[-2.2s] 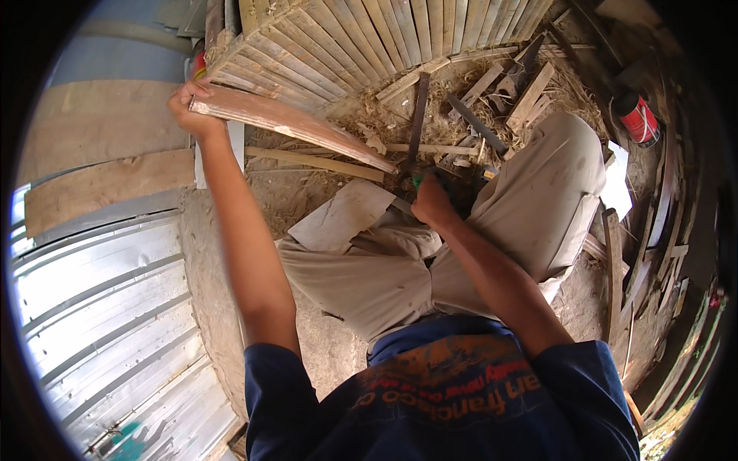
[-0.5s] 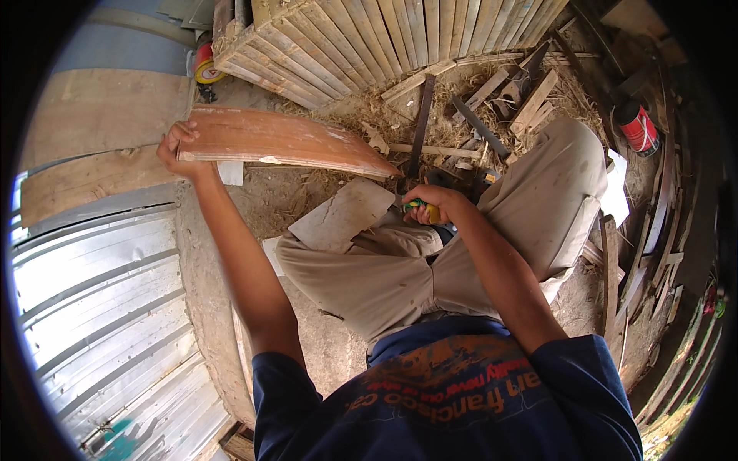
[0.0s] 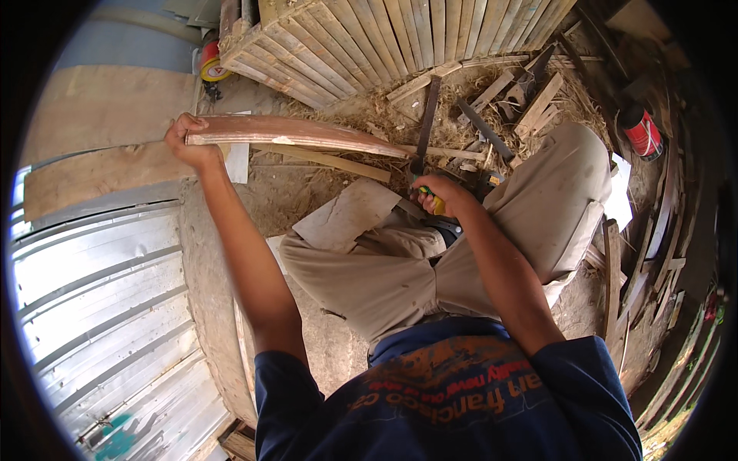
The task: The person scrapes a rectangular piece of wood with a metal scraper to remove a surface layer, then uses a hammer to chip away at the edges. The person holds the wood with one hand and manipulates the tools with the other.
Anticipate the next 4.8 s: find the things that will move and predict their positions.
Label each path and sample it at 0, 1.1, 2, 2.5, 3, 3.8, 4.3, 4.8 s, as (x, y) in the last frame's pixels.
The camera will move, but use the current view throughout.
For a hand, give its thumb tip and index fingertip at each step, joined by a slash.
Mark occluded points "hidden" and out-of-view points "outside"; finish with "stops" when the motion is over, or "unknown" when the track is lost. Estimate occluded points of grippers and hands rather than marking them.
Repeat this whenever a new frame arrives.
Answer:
claw hammer with green and yellow handle: (426, 192) (426, 209) (408, 205) (412, 200) (424, 191) (409, 198) stops
left hand: (172, 126)/(193, 131) (184, 107)/(191, 104) (200, 90)/(209, 87) (222, 96)/(215, 74) (207, 84)/(205, 72) (222, 100)/(218, 90) (226, 101)/(222, 93) (229, 90)/(225, 83)
right hand: (412, 183)/(413, 197) (417, 202)/(421, 210) (402, 207)/(413, 219) (407, 199)/(418, 213) (419, 194)/(432, 195) (407, 205)/(418, 212) stops

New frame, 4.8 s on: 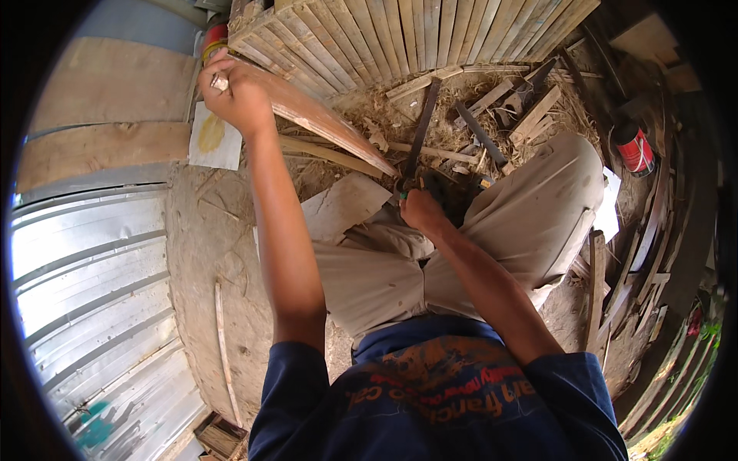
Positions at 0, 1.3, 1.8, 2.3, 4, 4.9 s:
reddish-brown wooden board: (306, 112) (299, 101) (300, 105) (329, 110) (302, 120) (331, 130)
claw hammer with green and yellow handle: (404, 196) (408, 184) (396, 202) (430, 199) (414, 171) (413, 199)
left hand: (235, 69)/(233, 61) (211, 49)/(212, 43) (222, 54)/(221, 49) (251, 40)/(248, 34) (229, 84)/(220, 78) (287, 82)/(280, 76)
right hand: (400, 201)/(411, 210) (404, 191)/(418, 196) (395, 194)/(398, 208) (419, 210)/(437, 217) (400, 179)/(410, 184) (396, 186)/(403, 194)

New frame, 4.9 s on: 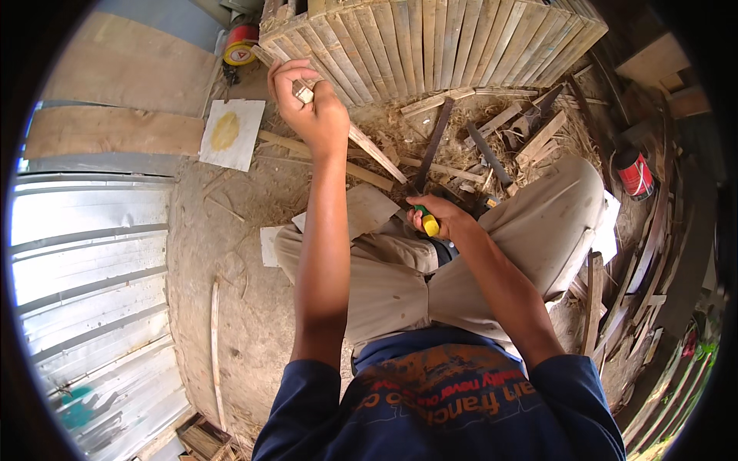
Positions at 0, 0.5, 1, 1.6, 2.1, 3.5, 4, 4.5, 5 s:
reddish-brown wooden board: (355, 135) (350, 138) (323, 121) (319, 122) (314, 123) (324, 126) (327, 127) (333, 125) (355, 126)
claw hammer with green and yellow handle: (421, 212) (416, 217) (406, 205) (422, 169) (424, 172) (407, 200) (412, 190) (407, 188) (442, 205)
left hand: (318, 84)/(313, 78) (313, 96)/(310, 90) (266, 79)/(262, 70) (261, 91)/(254, 82) (261, 94)/(253, 86) (278, 89)/(276, 80) (281, 81)/(282, 74) (289, 73)/(284, 68) (311, 60)/(307, 56)
right hand: (406, 199)/(411, 207) (400, 209)/(411, 213) (397, 218)/(405, 217) (410, 176)/(425, 162) (413, 169)/(417, 188) (398, 216)/(406, 214) (410, 210)/(425, 191) (424, 205)/(422, 185) (448, 223)/(455, 221)

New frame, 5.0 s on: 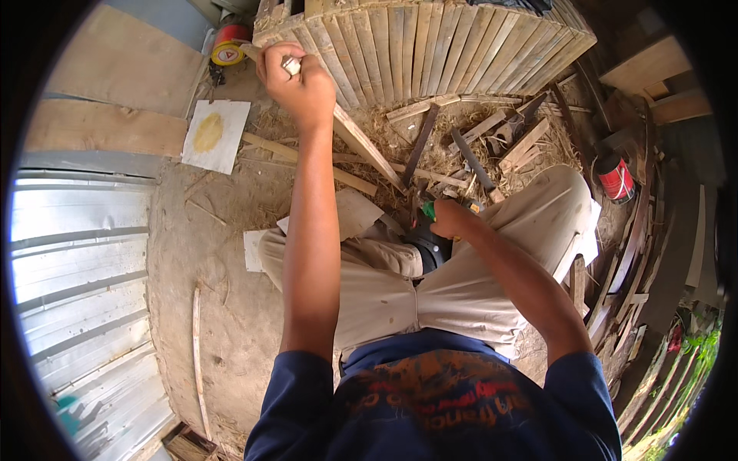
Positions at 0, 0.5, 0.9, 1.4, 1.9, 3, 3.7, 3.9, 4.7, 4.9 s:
reddish-brown wooden board: (347, 129) (346, 126) (350, 128) (334, 130) (324, 130) (329, 122) (312, 120) (305, 123) stops
claw hammer with green and yellow handle: (427, 210) (413, 209) (416, 206) (404, 199) (398, 194) (447, 183) (414, 220) (399, 219) (394, 223) (394, 225)
left hand: (306, 61)/(304, 56) (303, 61)/(302, 55) (310, 67)/(307, 62) (291, 77)/(289, 69) (283, 75)/(280, 72) (277, 63)/(273, 58) (248, 70)/(244, 64) (233, 81)/(229, 74) (238, 93)/(234, 84) (240, 90)/(236, 81)
right hand: (433, 227)/(440, 226) (401, 198)/(407, 205) (402, 186)/(410, 196) (396, 216)/(405, 208) (411, 212)/(411, 199) (467, 201)/(461, 184) (405, 206)/(409, 219) (395, 205)/(394, 217) (382, 211)/(389, 217) (381, 218)/(387, 220)

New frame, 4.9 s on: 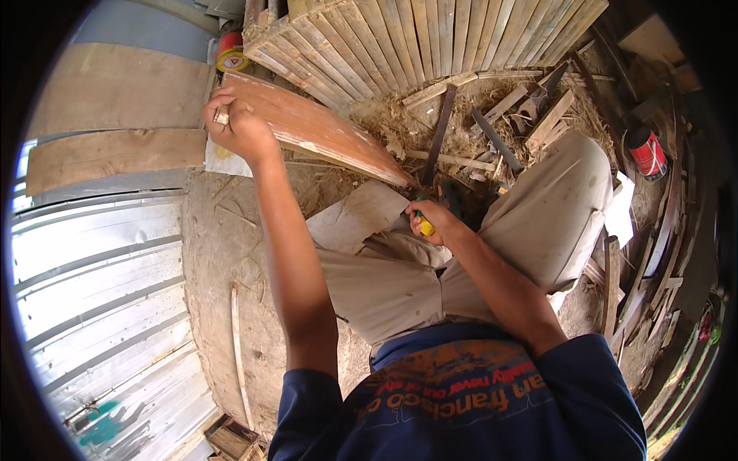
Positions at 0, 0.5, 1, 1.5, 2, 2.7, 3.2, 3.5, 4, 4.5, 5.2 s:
reddish-brown wooden board: (311, 126) (311, 121) (327, 122) (328, 124) (348, 135) (291, 138) (290, 134) (294, 130) (306, 121) (303, 115) (313, 118)
claw hammer with green and yellow handle: (420, 217) (415, 214) (440, 209) (438, 194) (444, 197) (408, 217) (404, 210) (405, 214) (410, 204) (433, 146) (405, 193)
left hand: (239, 106)/(232, 98) (230, 93)/(226, 86) (259, 75)/(256, 70) (282, 82)/(274, 75) (305, 81)/(300, 73) (234, 141)/(224, 136) (218, 133)/(206, 130) (226, 116)/(217, 112) (239, 92)/(232, 89) (227, 87)/(222, 85) (236, 83)/(234, 80)
right hand: (406, 210)/(412, 211) (403, 211)/(409, 212) (427, 211)/(429, 213) (435, 211)/(443, 209) (441, 208)/(451, 207) (403, 224)/(410, 228) (400, 208)/(405, 226) (396, 223)/(406, 229) (404, 215)/(415, 220) (425, 152)/(424, 163) (398, 203)/(408, 198)

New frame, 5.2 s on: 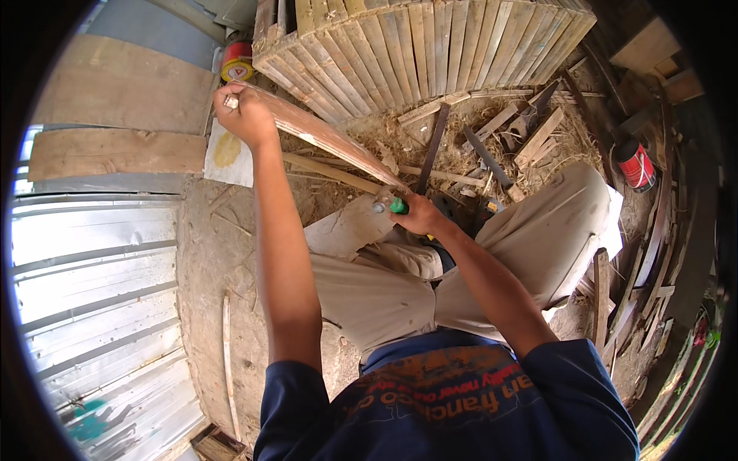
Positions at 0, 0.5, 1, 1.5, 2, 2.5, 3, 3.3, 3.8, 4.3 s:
reddish-brown wooden board: (314, 130) (320, 129) (343, 124) (354, 128) (344, 128) (338, 130) (351, 137) (353, 136) (336, 140) (337, 146)
claw hammer with green and yellow handle: (398, 206) (413, 188) (426, 178) (436, 172) (430, 182) (430, 189) (423, 191) stops
left hand: (244, 91)/(243, 89) (257, 80)/(254, 77) (280, 57)/(277, 54) (293, 50)/(287, 47) (281, 60)/(278, 55) (276, 68)/(272, 65) (295, 69)/(292, 65) (304, 68)/(300, 65) (279, 76)/(276, 74) (285, 80)/(279, 78)
right hand: (391, 216)/(400, 211) (402, 198)/(415, 193) (426, 186)/(434, 170) (432, 181)/(441, 163) (432, 187)/(440, 174) (428, 199)/(429, 199) (431, 198)/(436, 205) (435, 195)/(439, 196) (423, 197)/(431, 197) (426, 209)/(433, 209)

